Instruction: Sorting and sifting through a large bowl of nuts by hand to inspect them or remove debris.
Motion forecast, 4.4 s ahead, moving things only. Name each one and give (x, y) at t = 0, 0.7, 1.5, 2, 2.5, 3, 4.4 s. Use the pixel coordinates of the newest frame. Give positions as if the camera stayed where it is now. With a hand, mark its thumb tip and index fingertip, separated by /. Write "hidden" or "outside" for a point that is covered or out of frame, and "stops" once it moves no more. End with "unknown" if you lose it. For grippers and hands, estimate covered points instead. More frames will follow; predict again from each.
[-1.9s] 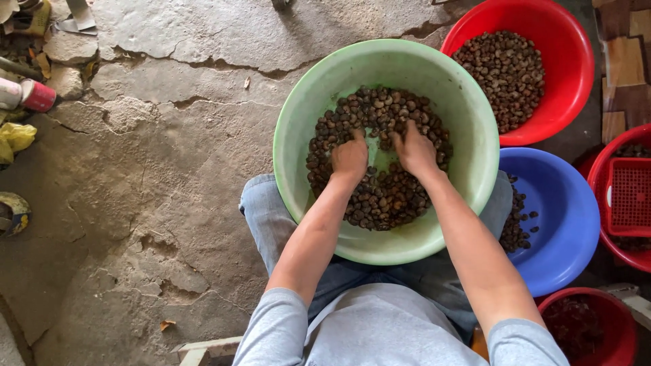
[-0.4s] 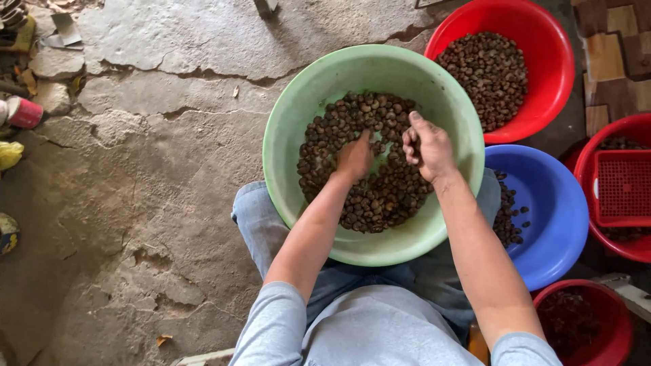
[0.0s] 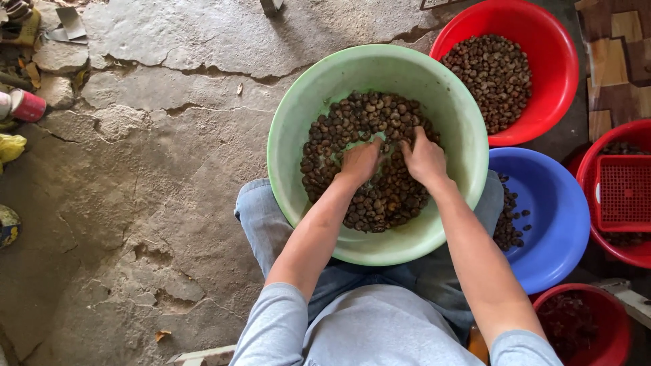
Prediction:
left hand: (380, 157)/(376, 148) (372, 158)/(369, 143) (383, 166)/(383, 148) (378, 162)/(381, 144) (375, 125)/(376, 128) (368, 130)/(363, 129) (371, 123)/(374, 126)
right hand: (406, 141)/(417, 134) (404, 148)/(414, 143) (401, 157)/(413, 138) (440, 119)/(430, 118) (421, 149)/(428, 129) (416, 138)/(429, 132) (425, 155)/(437, 142)

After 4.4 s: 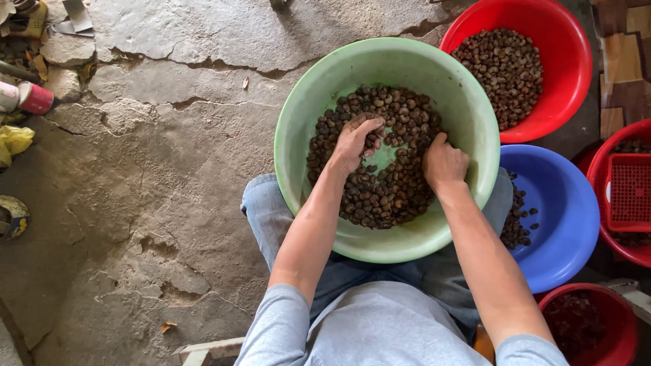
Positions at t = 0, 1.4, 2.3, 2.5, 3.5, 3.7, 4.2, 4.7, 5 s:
handful of brown nuts: hidden (394, 148) (520, 213) (500, 219) hidden hidden hidden hidden hidden
left hand: (378, 120)/(381, 123) (382, 122)/(384, 115) (408, 172)/(408, 149) (379, 152)/(381, 130) (355, 143)/(358, 133) (355, 143)/(357, 135) (355, 142)/(354, 137) (358, 131)/(355, 126) (363, 133)/(367, 134)
right hand: (432, 152)/(445, 139) (405, 119)/(398, 136) (537, 201)/(528, 201) (516, 206)/(524, 208) (374, 158)/(372, 150) (385, 156)/(383, 142) (390, 160)/(391, 143) (390, 160)/(388, 150) (390, 160)/(389, 149)

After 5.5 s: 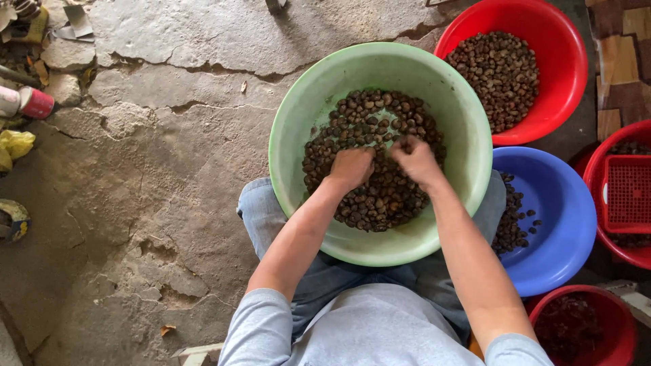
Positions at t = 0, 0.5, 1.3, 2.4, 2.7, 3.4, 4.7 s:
left hand: (371, 166)/(367, 158) (360, 126)/(363, 136) (358, 162)/(360, 147) (352, 157)/(351, 144) (354, 155)/(351, 145) (364, 163)/(359, 147) (362, 130)/(365, 133)
right hand: (394, 147)/(395, 148) (384, 167)/(390, 158) (395, 146)/(392, 142) (375, 159)/(382, 156) (373, 166)/(382, 161) (392, 134)/(391, 157) (365, 180)/(368, 163)

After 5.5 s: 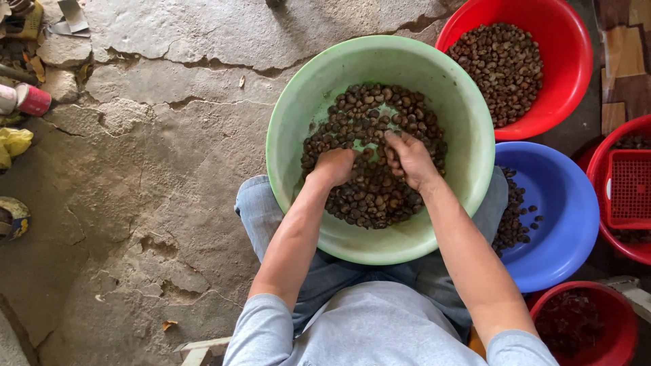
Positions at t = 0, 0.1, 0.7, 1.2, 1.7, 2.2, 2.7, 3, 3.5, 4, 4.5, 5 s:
handful of brown nuts: (397, 160) hidden hidden hidden hidden hidden hidden hidden (410, 136) hidden hidden hidden
left hand: (355, 171)/(351, 164) (356, 168)/(350, 164) (364, 141)/(360, 146) (361, 124)/(365, 136) (350, 157)/(347, 141) (353, 168)/(350, 160) (355, 170)/(347, 165) (355, 171)/(348, 170) (360, 139)/(362, 136) (348, 116)/(350, 130) (348, 136)/(348, 141) (346, 148)/(340, 143)
right hand: (389, 132)/(393, 146) (378, 140)/(386, 153) (367, 177)/(370, 155) (363, 185)/(361, 164) (375, 152)/(372, 152) (390, 133)/(385, 142) (368, 157)/(375, 153) (369, 150)/(378, 140) (419, 111)/(403, 123) (374, 152)/(380, 142) (379, 156)/(381, 142) (385, 161)/(386, 144)

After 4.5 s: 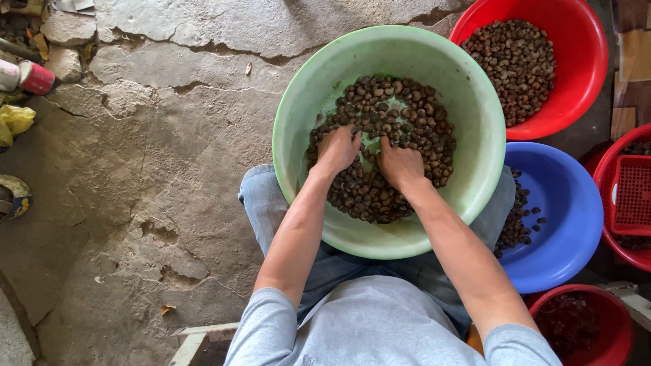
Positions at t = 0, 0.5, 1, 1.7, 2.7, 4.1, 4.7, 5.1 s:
handful of brown nuts: hidden hidden hidden (382, 160) (540, 145) hidden hidden hidden
left hand: (355, 131)/(354, 136) (352, 144)/(346, 138) (349, 152)/(347, 137) (388, 139)/(388, 136) (348, 143)/(349, 136) (351, 145)/(350, 128) (367, 132)/(368, 131) (356, 111)/(362, 129)
right hand: (385, 154)/(387, 139) (391, 159)/(392, 141) (383, 144)/(383, 147) (391, 119)/(366, 142) (579, 125)/(553, 123) (386, 141)/(393, 132) (378, 163)/(383, 152) (378, 168)/(384, 153)

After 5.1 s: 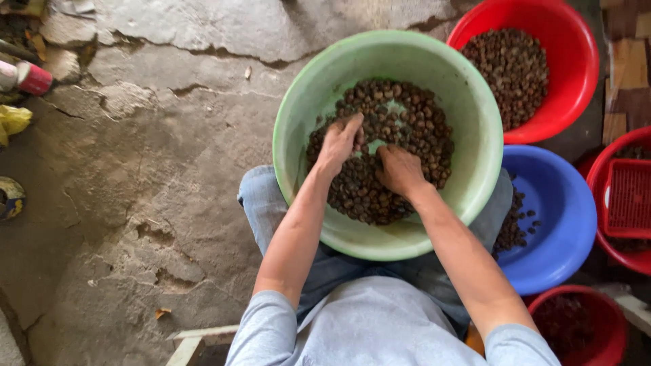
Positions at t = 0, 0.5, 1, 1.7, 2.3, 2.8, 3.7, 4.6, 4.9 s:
left hand: (357, 116)/(362, 134) (348, 135)/(333, 119) (354, 139)/(340, 126) (353, 119)/(361, 126) (362, 150)/(359, 143) (360, 155)/(358, 140) (361, 119)/(359, 129) (364, 135)/(366, 139) (370, 137)/(365, 142)
right hand: (378, 172)/(384, 158) (392, 143)/(392, 140) (379, 139)/(389, 129) (383, 141)/(392, 128) (383, 133)/(397, 119) (380, 151)/(392, 132) (421, 142)/(430, 130) (421, 129)/(419, 134) (407, 152)/(417, 145)

